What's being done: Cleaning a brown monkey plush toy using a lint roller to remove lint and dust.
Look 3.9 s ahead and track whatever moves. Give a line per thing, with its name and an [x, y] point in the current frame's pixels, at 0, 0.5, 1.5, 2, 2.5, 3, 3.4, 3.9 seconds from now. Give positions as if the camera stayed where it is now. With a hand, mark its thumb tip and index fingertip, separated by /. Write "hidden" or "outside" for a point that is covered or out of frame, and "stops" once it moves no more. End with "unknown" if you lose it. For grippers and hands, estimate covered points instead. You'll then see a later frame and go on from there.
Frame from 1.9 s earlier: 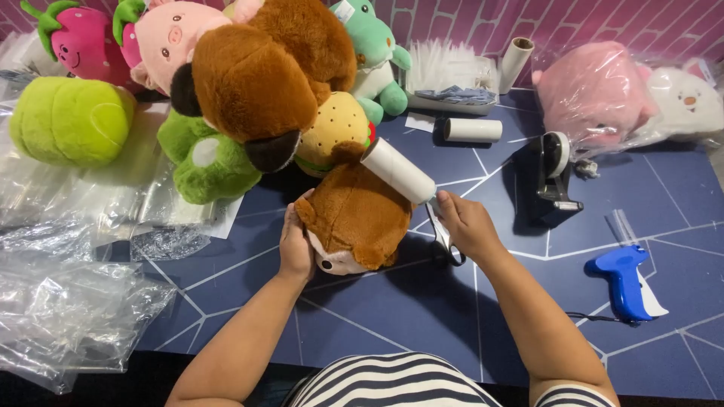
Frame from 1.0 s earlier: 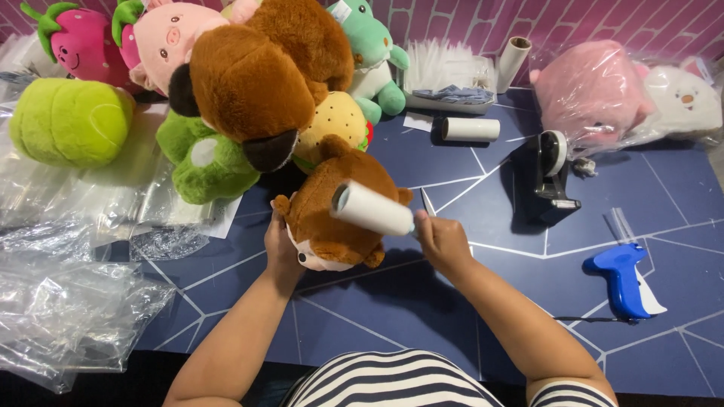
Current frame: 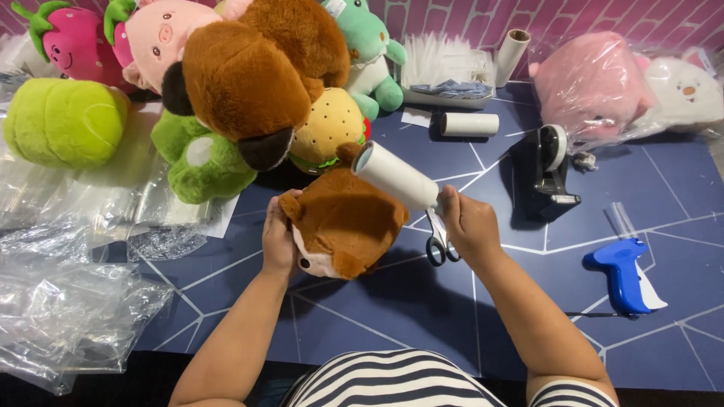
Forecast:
brown monkey plush toy: [345, 219] [358, 223] [368, 219] [395, 216] [392, 220] [390, 225] [388, 223] [380, 212]
white lint roller with light blue handle: [399, 179] [378, 211] [412, 176] [402, 246] [399, 219] [419, 183] [404, 215] [377, 239]
left hand: [276, 198]/[301, 190] [300, 210]/[305, 199] [369, 261]/[308, 197] [378, 273]/[352, 209] [379, 278]/[348, 207] [378, 280]/[351, 210] [377, 275]/[350, 210] [366, 261]/[334, 200]
right hand: [448, 189]/[447, 222] [426, 213]/[426, 240] [445, 205]/[455, 197] [455, 266]/[457, 245] [441, 248]/[445, 232] [453, 221]/[460, 205] [451, 245]/[455, 231] [425, 260]/[430, 250]

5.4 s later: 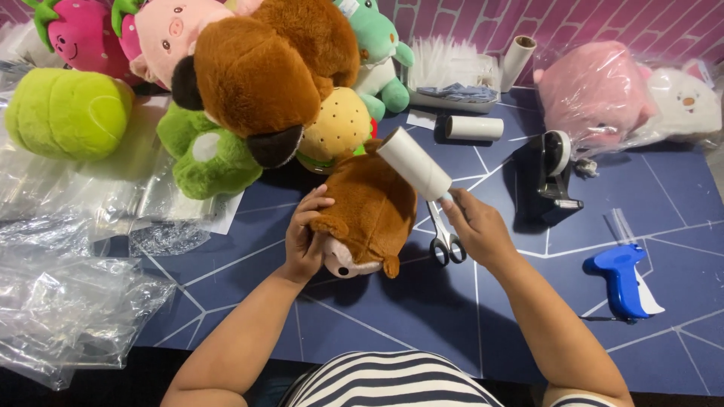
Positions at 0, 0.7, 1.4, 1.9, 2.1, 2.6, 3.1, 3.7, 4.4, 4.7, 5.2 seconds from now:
brown monkey plush toy: [366, 215] [373, 225] [376, 222] [378, 227] [378, 227] [376, 219] [365, 212] [364, 208] [358, 210] [361, 214] [375, 221]
white lint roller with light blue handle: [416, 167] [430, 186] [448, 212] [422, 225] [433, 206] [427, 210] [456, 171] [386, 239] [418, 212] [411, 206] [427, 189]
left hand: [329, 224]/[328, 220] [309, 212]/[320, 215] [320, 217]/[328, 219] [332, 219]/[342, 225] [328, 209]/[347, 214] [411, 286]/[407, 237] [365, 234]/[356, 227] [351, 224]/[347, 221] [327, 209]/[330, 212] [336, 219]/[335, 217] [366, 253]/[356, 241]
right hand: [447, 200]/[444, 196] [454, 225]/[448, 218] [409, 269]/[438, 249] [414, 261]/[421, 260] [420, 255]/[426, 258] [413, 260]/[416, 257] [467, 209]/[444, 215] [413, 261]/[413, 257] [435, 244]/[430, 243] [426, 243]/[429, 241] [450, 226]/[452, 219]

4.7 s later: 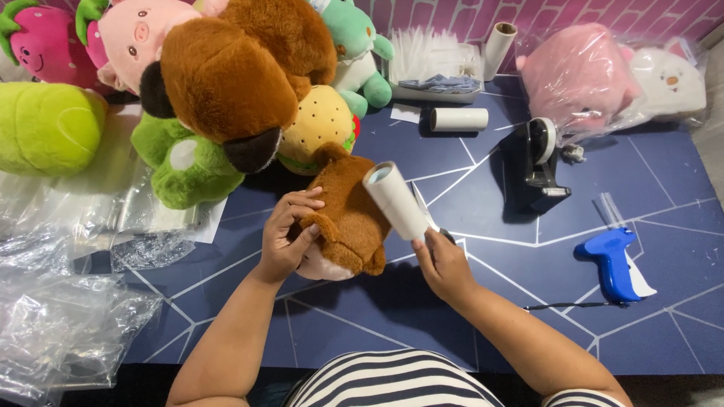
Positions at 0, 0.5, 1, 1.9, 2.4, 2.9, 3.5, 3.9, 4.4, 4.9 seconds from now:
brown monkey plush toy: [345, 217] [360, 224] [356, 222] [364, 229] [368, 228] [353, 238] [366, 243] [361, 244] [354, 228] [347, 217]
white lint roller with light blue handle: [398, 205] [413, 186] [410, 201] [411, 197] [421, 184] [371, 239] [367, 245] [378, 223] [378, 210] [389, 179]
left hand: [320, 224]/[319, 221] [353, 257]/[341, 245] [346, 253]/[339, 244] [325, 251]/[323, 196] [317, 218]/[322, 211] [309, 231]/[315, 224] [340, 262]/[332, 262] [342, 258]/[335, 253] [301, 217]/[303, 217] [282, 204]/[291, 205]
right hand: [414, 241]/[418, 238] [438, 223]/[440, 215] [437, 241]/[442, 226] [441, 234]/[447, 221] [450, 227]/[458, 208] [415, 283]/[418, 255] [415, 287]/[418, 262] [419, 266]/[425, 243] [415, 259]/[421, 239] [419, 225]/[426, 210]

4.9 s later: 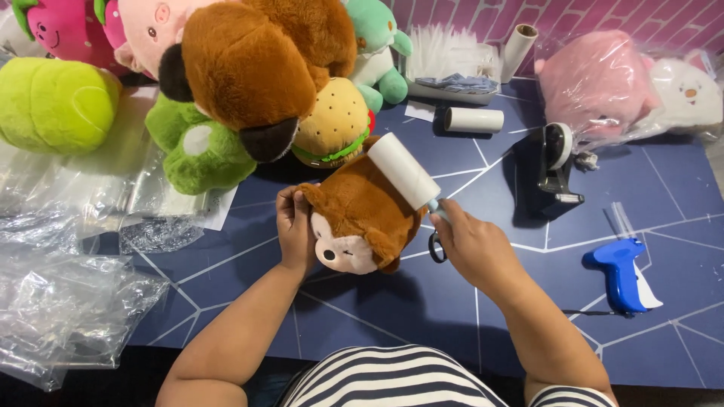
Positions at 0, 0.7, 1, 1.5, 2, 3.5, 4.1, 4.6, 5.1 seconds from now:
brown monkey plush toy: [362, 210] [350, 201] [353, 196] [345, 194] [343, 192] [386, 212] stops
white lint roller with light blue handle: [407, 174] [412, 177] [379, 217] [396, 198] [410, 190] [456, 169] [439, 168] [450, 195] [439, 246]
left hand: [298, 193]/[306, 196] [276, 189]/[293, 195] [272, 195]/[287, 196] [275, 192]/[294, 187] [275, 195]/[301, 186] [346, 211]/[343, 224] [351, 221]/[343, 217] [351, 218]/[346, 219] [366, 252]/[350, 224]
right hand: [436, 222]/[442, 208] [427, 226]/[433, 216] [409, 261]/[411, 245] [414, 240]/[414, 233] [418, 233]/[409, 235] [456, 209]/[433, 216] [470, 189]/[470, 175] [484, 233]/[451, 229] [421, 252]/[426, 237]

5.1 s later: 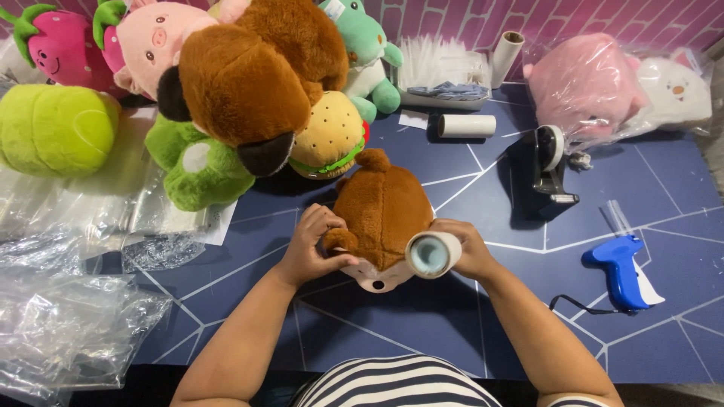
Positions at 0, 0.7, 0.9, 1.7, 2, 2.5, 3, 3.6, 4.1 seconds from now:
white lint roller with light blue handle: [434, 253] [451, 194] [447, 193] [438, 193] [456, 189] [472, 180] [452, 160] [423, 219] [423, 201]
left hand: [362, 261]/[345, 235] [346, 228]/[342, 232] [346, 225]/[340, 235] [344, 224]/[334, 236] [354, 249]/[341, 224] [359, 267]/[332, 206] [365, 273]/[344, 192] [357, 247]/[351, 197] [362, 252]/[357, 201]
right hand: [417, 259]/[421, 244] [420, 231]/[427, 225] [420, 229]/[427, 228] [418, 227]/[424, 232] [440, 223]/[426, 219] [456, 221]/[437, 215] [474, 198]/[457, 210] [455, 214]/[451, 224] [463, 204]/[462, 225]

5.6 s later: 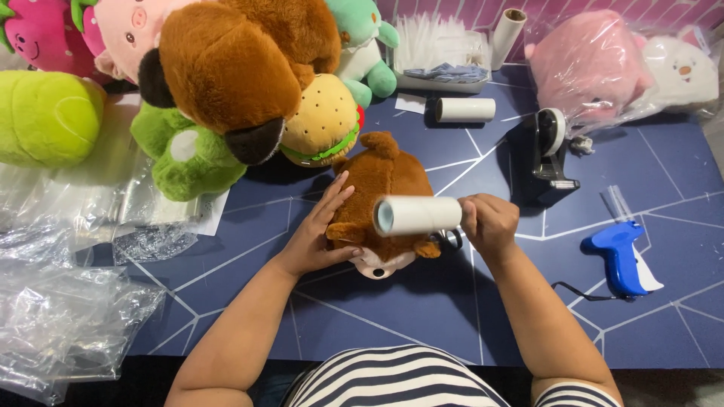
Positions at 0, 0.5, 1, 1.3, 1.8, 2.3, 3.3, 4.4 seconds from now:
brown monkey plush toy: [382, 209] [380, 207] [382, 206] [374, 207] [366, 203] [374, 199] [354, 204] [367, 211]
white lint roller with light blue handle: [422, 215] [401, 242] [408, 214] [450, 146] [431, 153] [433, 152] [400, 212] [379, 197]
left hand: [365, 252]/[354, 188] [362, 248]/[350, 184] [362, 250]/[349, 182] [359, 272]/[338, 162] [341, 243]/[324, 171] [324, 192]/[346, 182] [296, 191]/[318, 173] [315, 200]/[337, 177]
right hand: [466, 201]/[457, 210] [449, 220]/[447, 226] [452, 200]/[453, 218] [468, 182]/[440, 193] [417, 211]/[420, 194] [444, 194]/[428, 192] [432, 224]/[427, 210] [425, 207]/[433, 214]

